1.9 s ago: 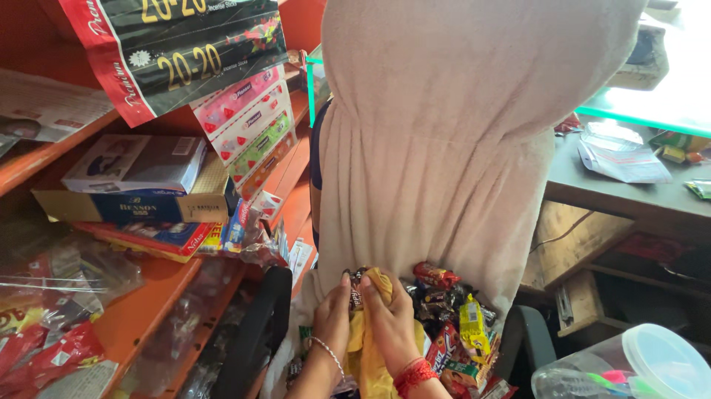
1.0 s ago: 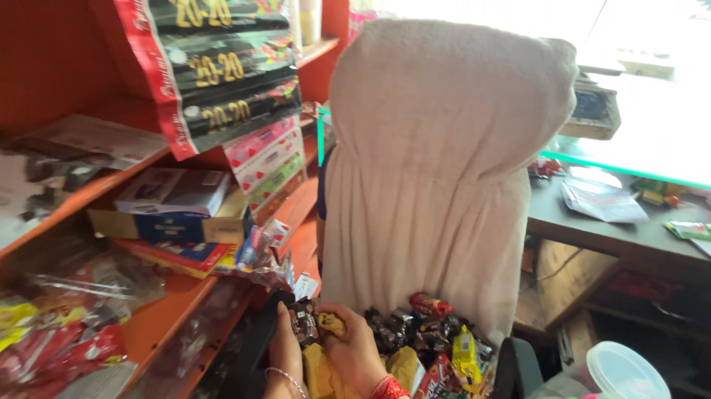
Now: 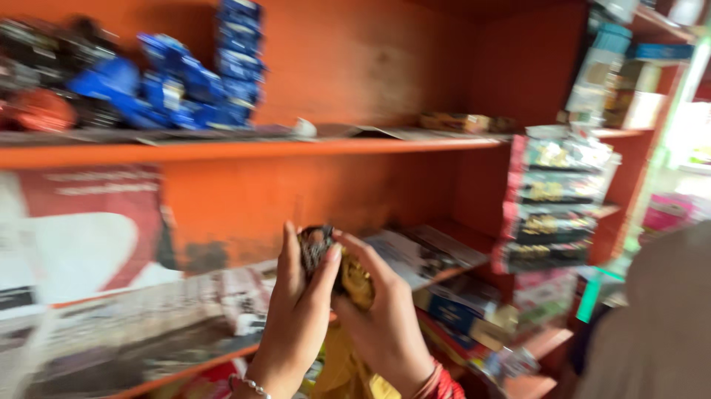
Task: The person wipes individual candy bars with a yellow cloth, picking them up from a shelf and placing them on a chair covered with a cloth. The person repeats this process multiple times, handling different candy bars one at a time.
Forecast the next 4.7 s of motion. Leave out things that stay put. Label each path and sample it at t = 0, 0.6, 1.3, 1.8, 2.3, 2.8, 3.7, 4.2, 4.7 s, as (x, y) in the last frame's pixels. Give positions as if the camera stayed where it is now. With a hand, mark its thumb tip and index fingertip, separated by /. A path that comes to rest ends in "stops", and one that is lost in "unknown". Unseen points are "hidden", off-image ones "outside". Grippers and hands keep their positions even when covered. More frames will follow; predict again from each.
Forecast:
yellow cloth: (350, 349) (107, 268) (152, 212) (189, 205) (171, 203) (162, 213) (167, 209) (167, 193) (171, 197)
dark brown snack packet: (318, 253) outside (48, 6) (75, 31) (66, 37) (65, 33) (56, 29) (50, 23) (56, 21)
left hand: (330, 248)/(289, 224) (9, 56)/(17, 34) outside (52, 26)/(55, 34) (67, 83)/(56, 64) (53, 70)/(47, 52) (42, 71)/(42, 61) (40, 64)/(32, 18) (46, 68)/(61, 30)
right hand: (344, 300)/(339, 235) (47, 96)/(24, 23) (73, 22)/(89, 0) (104, 22)/(111, 1) (99, 41)/(101, 14) (97, 32)/(102, 6) (91, 63)/(77, 23) (82, 61)/(82, 29) (86, 70)/(85, 34)

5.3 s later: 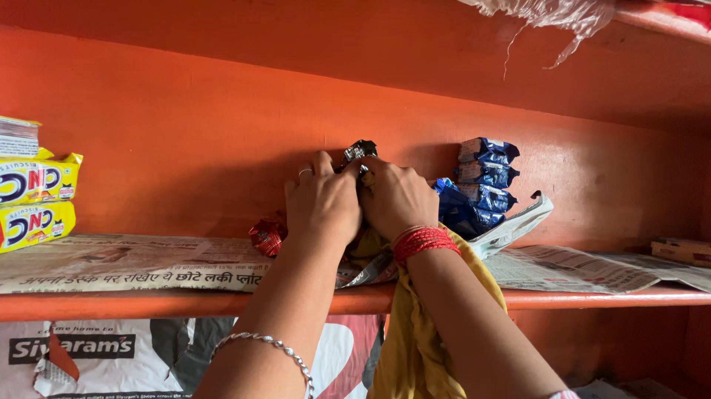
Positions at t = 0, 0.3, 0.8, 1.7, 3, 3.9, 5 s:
yellow cloth: (420, 321) (419, 320) (426, 382) outside outside outside outside
left hand: (343, 193)/(353, 168) (342, 192)/(354, 167) (371, 201)/(375, 192) (557, 330)/(562, 296) outside outside outside
right hand: (365, 186)/(361, 162) (365, 188)/(363, 161) (393, 211)/(397, 183) (577, 317)/(581, 279) outside outside outside

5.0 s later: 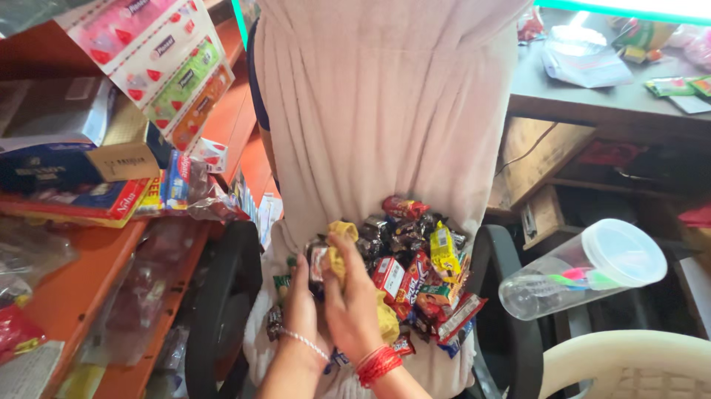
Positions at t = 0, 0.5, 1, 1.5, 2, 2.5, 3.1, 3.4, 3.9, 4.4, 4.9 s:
yellow cloth: (361, 277) (330, 287) (302, 285) (281, 304) (270, 324) (248, 322) (242, 313) (241, 314) (237, 310) (239, 316) (246, 325)
dark brown snack packet: (318, 264) (304, 271) (279, 264) (252, 264) (206, 265) (185, 264) (182, 271) (190, 265) (202, 261) (205, 255) (214, 257)
left hand: (299, 261)/(324, 258) (283, 258)/(314, 252) (252, 257)/(294, 250) (233, 252)/(272, 248) (170, 266)/(229, 245) (151, 272)/(211, 248) (158, 274)/(206, 255) (167, 263)/(208, 240) (175, 264)/(221, 242) (173, 255)/(215, 241) (182, 259)/(224, 246)
right hand: (327, 270)/(331, 238) (321, 256)/(325, 231) (292, 283)/(294, 242) (264, 285)/(262, 246) (221, 310)/(210, 265) (209, 339)/(180, 285) (208, 324)/(190, 273) (195, 313)/(176, 267) (211, 292)/(201, 249) (217, 284)/(207, 245) (233, 294)/(220, 257)

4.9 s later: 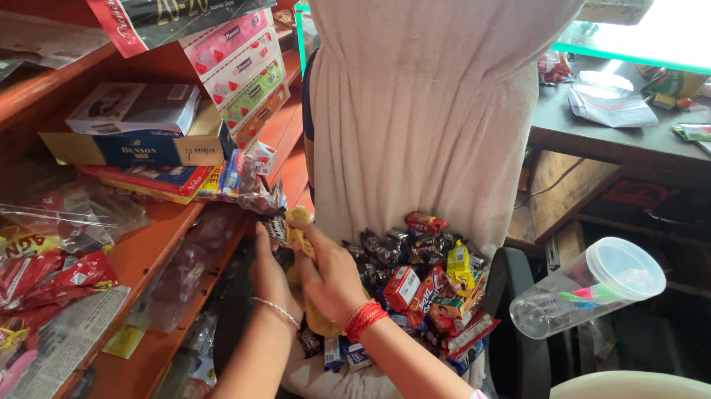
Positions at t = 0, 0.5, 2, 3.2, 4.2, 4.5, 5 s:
yellow cloth: (306, 277) (306, 276) (300, 259) (292, 255) hidden hidden hidden
left hand: (256, 229)/(284, 227) (263, 235)/(294, 233) (258, 228)/(293, 223) (244, 237)/(286, 224) unknown

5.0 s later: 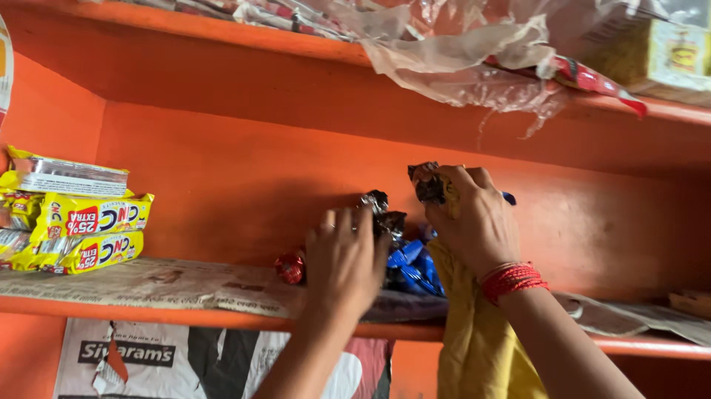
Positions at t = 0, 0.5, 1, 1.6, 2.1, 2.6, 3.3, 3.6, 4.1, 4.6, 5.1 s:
yellow cloth: (478, 321) (474, 313) (476, 335) (474, 340) (472, 353) (473, 356) (463, 340) (465, 338) (462, 341) (461, 339) (458, 332)
dark brown snack packet: (428, 184) (398, 211) (395, 225) stops
left hand: (393, 233)/(368, 204) (400, 268)/(369, 210) (399, 273)/(369, 218) (397, 276)/(368, 224) (396, 277)/(368, 225) (394, 279)/(368, 229) (391, 284)/(366, 235) (391, 285)/(367, 238) (390, 286)/(367, 243) (391, 287)/(369, 247) (392, 285)/(369, 250)
right hand: (431, 209)/(440, 168) (411, 216)/(422, 192) (422, 219)/(425, 208) (446, 205)/(446, 193) (425, 227)/(432, 218) (408, 246)/(422, 233) (407, 249)/(420, 235) (406, 253)/(416, 234) (404, 261)/(405, 231) (402, 263)/(406, 234) (405, 259)/(410, 236)

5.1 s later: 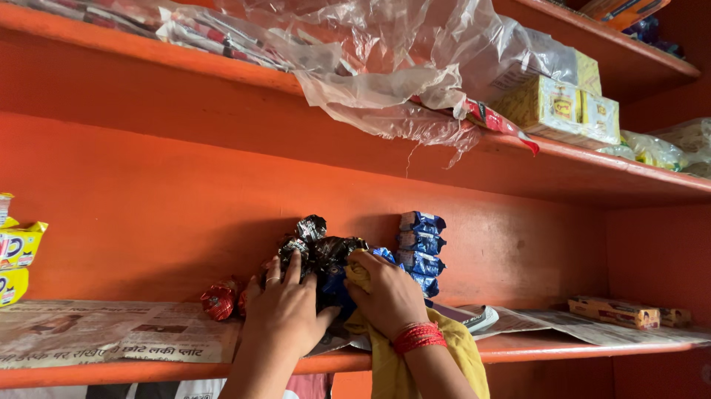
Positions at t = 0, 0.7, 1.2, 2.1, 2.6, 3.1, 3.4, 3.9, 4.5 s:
yellow cloth: (400, 355) (400, 365) outside outside outside outside outside outside outside
left hand: (333, 312)/(308, 276) (339, 312)/(317, 281) (360, 322)/(363, 315) outside outside outside outside outside outside
right hand: (346, 283)/(351, 259) (354, 312)/(363, 278) (372, 327)/(377, 298) outside outside outside outside outside outside

